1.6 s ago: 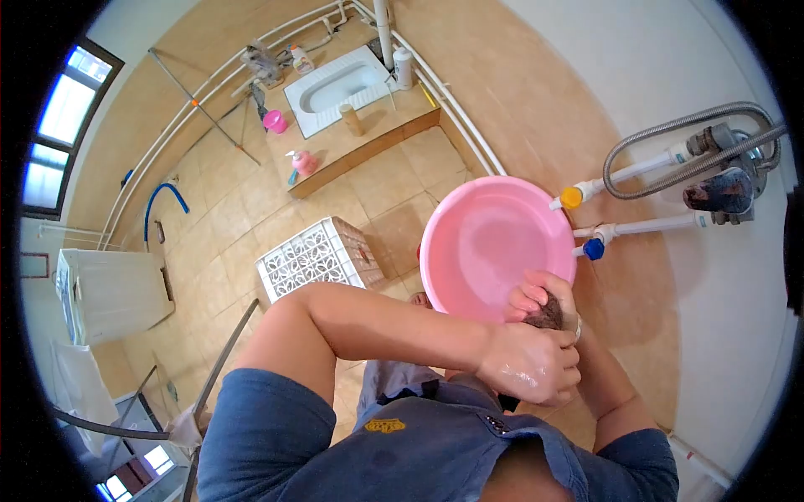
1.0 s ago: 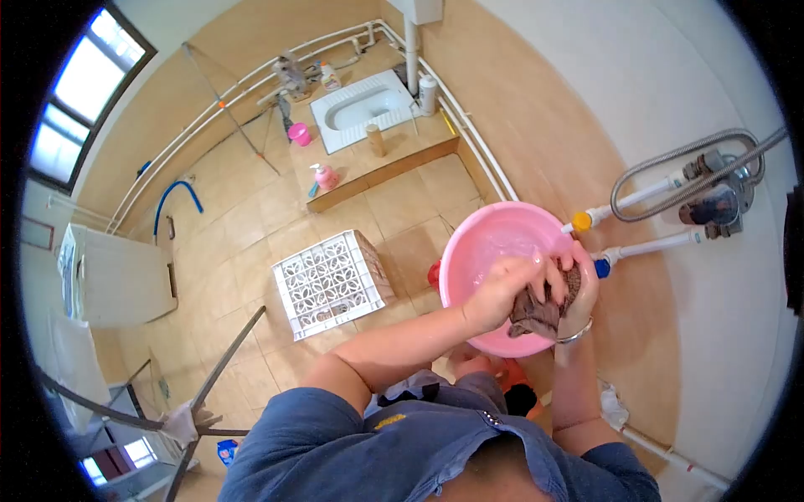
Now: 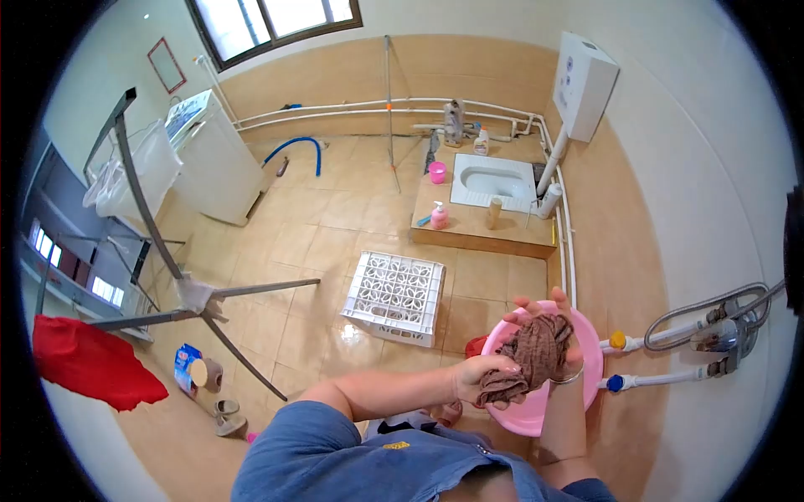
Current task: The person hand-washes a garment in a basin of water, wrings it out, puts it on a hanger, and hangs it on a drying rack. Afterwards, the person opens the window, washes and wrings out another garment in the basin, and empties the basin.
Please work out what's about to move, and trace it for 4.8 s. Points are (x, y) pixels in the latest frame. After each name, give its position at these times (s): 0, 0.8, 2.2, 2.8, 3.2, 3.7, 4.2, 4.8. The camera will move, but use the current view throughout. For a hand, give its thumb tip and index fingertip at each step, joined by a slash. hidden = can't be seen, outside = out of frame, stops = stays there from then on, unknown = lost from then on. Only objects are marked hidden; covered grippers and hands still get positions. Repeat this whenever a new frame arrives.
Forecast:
brown shirt: (533, 355) (421, 375) (400, 326) (445, 405) (379, 327) (399, 343) (419, 432) (382, 375)
left hand: (513, 368)/(528, 383) (434, 386)/(435, 363) (379, 310)/(387, 299) (426, 408)/(432, 395) (363, 288)/(370, 290) (400, 344)/(386, 325) (414, 433)/(416, 416) (407, 433)/(415, 425)
right hand: (580, 354)/(548, 298) (413, 330)/(414, 346) (430, 326)/(437, 316) (446, 333)/(425, 331) (382, 355)/(411, 312) (445, 318)/(417, 325) (410, 329)/(418, 362) (345, 357)/(371, 366)

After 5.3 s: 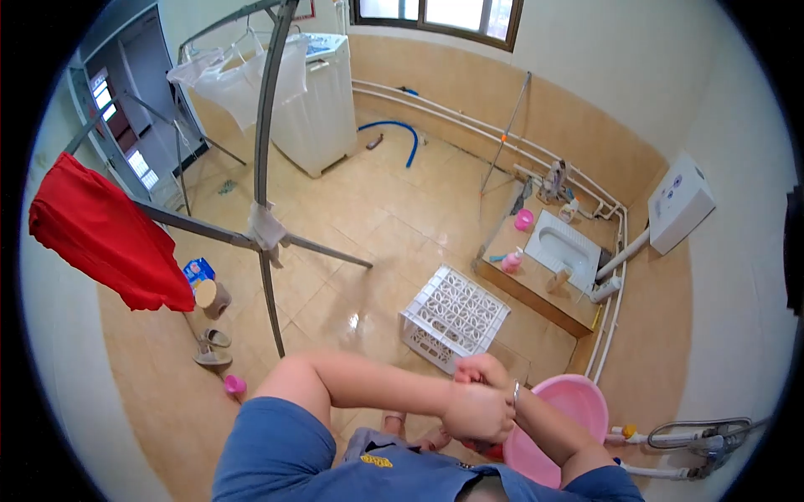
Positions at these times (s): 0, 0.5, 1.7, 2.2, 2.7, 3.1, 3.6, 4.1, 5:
brown shirt: (481, 443) (449, 312) (398, 330) (435, 317) (439, 368) (438, 360) (349, 335) (317, 274) (337, 209)
left hand: (474, 441)/(489, 435) (427, 276)/(432, 285) (434, 323)/(446, 306) (424, 312)/(434, 267) (445, 331)/(475, 334) (461, 348)/(461, 342) (353, 313)/(355, 314) (316, 252)/(316, 257) (341, 194)/(337, 195)
right hand: (457, 366)/(474, 380) (461, 327)/(471, 308) (460, 343)/(457, 284) (428, 271)/(447, 242) (494, 267)/(440, 245) (434, 303)/(447, 300) (465, 316)/(465, 319) (409, 255)/(410, 260) (406, 229)/(406, 234)

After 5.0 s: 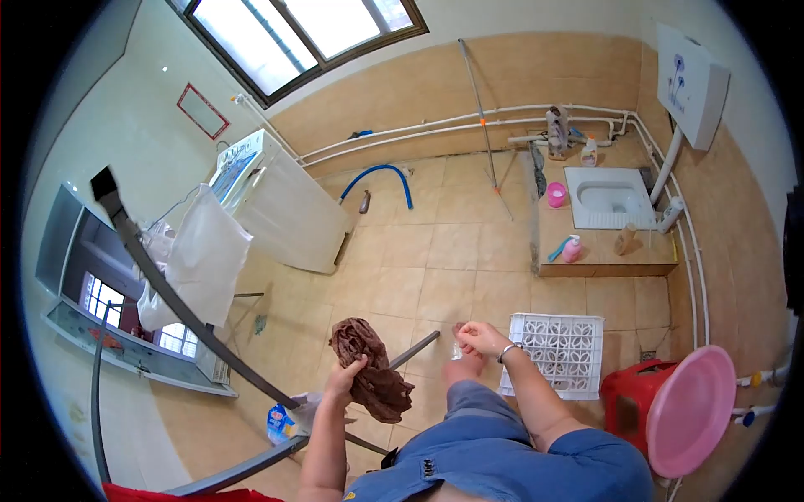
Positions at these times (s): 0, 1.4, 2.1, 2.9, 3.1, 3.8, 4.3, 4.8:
brown shirt: (372, 371) (325, 178) (280, 180) (276, 180) (259, 188) (246, 193) (238, 190) (232, 190)
purple wire hanger: hidden hidden hidden hidden hidden (230, 158) (205, 151) (242, 188)
left hand: (364, 357)/(361, 351) (324, 198)/(331, 196) (279, 198)/(275, 199) (273, 197)/(271, 201) (246, 197)/(247, 197) (236, 202)/(235, 204) (227, 197)/(225, 201) (221, 194)/(218, 198)
right hand: (459, 337)/(461, 340) (319, 158)/(317, 159) (269, 169)/(272, 173) (256, 178)/(257, 185) (236, 169)/(237, 173) (227, 173)/(224, 173) (206, 156)/(205, 155) (223, 195)/(234, 199)

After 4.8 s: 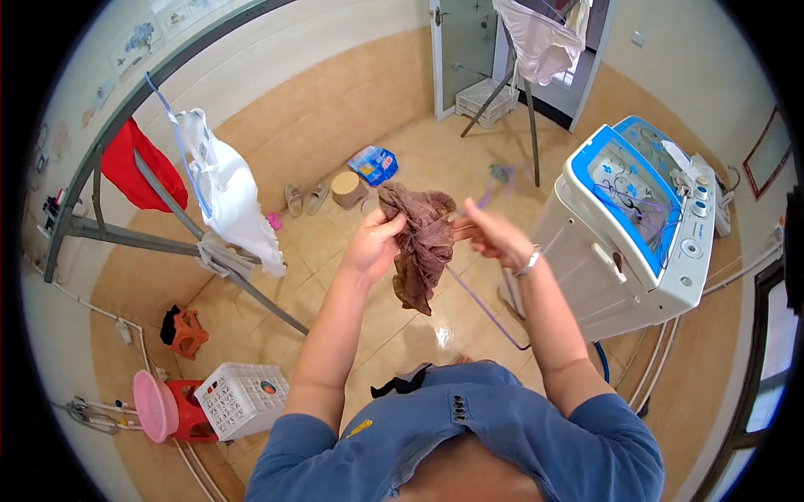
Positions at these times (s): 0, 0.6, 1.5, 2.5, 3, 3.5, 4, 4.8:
brown shirt: (420, 243) (414, 263) (463, 224) (477, 266) (461, 282) (451, 281) (408, 284) (445, 258)
purple wire hanger: (477, 257) (487, 212) (497, 137) (550, 234) (549, 258) (526, 275) (501, 288) (473, 263)
left hand: (404, 213)/(416, 199) (351, 251)/(357, 234) (430, 245)/(426, 235) (403, 282)/(395, 282) (395, 239)/(399, 240) (414, 222)/(415, 220) (425, 240)/(426, 237) (451, 276)/(448, 249)
right hand: (465, 202)/(458, 231) (485, 173)/(475, 169) (495, 118)/(489, 122) (540, 218)/(537, 216) (544, 250)/(541, 248) (520, 276)/(527, 278) (511, 285)/(511, 288) (478, 246)/(477, 259)

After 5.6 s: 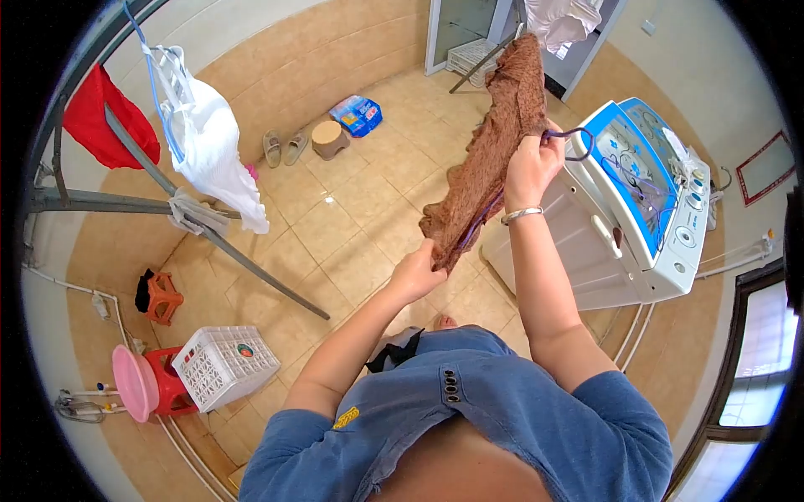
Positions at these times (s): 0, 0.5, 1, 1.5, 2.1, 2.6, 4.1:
brown shirt: (490, 157) (482, 244) (472, 241) (449, 225) (441, 220) (435, 220) (474, 210)
purple wire hanger: (528, 144) (484, 186) (519, 192) (525, 183) (459, 142) (426, 155) (493, 144)
left hand: (439, 272)/(434, 250) (407, 228)/(393, 206) (402, 224)/(387, 207) (343, 199)/(337, 180) (379, 165)/(375, 160) (345, 180)/(342, 171) (438, 257)/(440, 247)
right hand: (532, 125)/(536, 118) (483, 178)/(477, 165) (512, 186)/(514, 178) (524, 176)/(535, 186) (567, 155)/(570, 149) (541, 208)/(540, 193) (509, 136)/(500, 144)

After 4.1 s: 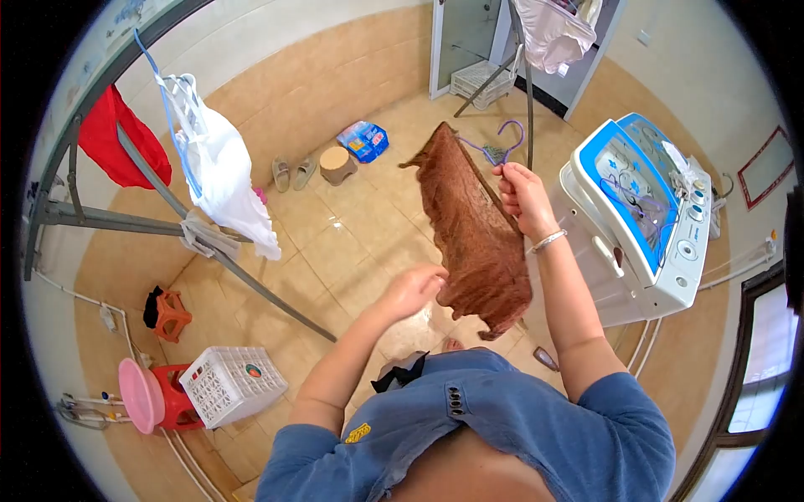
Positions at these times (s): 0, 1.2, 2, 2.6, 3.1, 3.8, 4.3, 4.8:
brown shirt: (475, 238) (452, 281) (446, 209) (372, 72) (353, 89) (361, 103) (391, 110) (392, 114)
purple wire hanger: (492, 173) (464, 228) (444, 139) outside outside (337, 2) stops
left hand: (442, 283)/(444, 274) (449, 191)/(456, 187) (434, 130)/(429, 129) (326, 92)/(319, 81) (322, 106)/(320, 98) (357, 166)/(354, 161) (429, 211)/(424, 198) (434, 221)/(430, 213)
right hand: (507, 166)/(498, 174) (470, 207)/(468, 234) (521, 204)/(524, 210) (428, 8)/(448, 30) (389, 20)/(415, 40) (427, 136)/(431, 132) (480, 164)/(470, 171) (474, 197)/(476, 190)

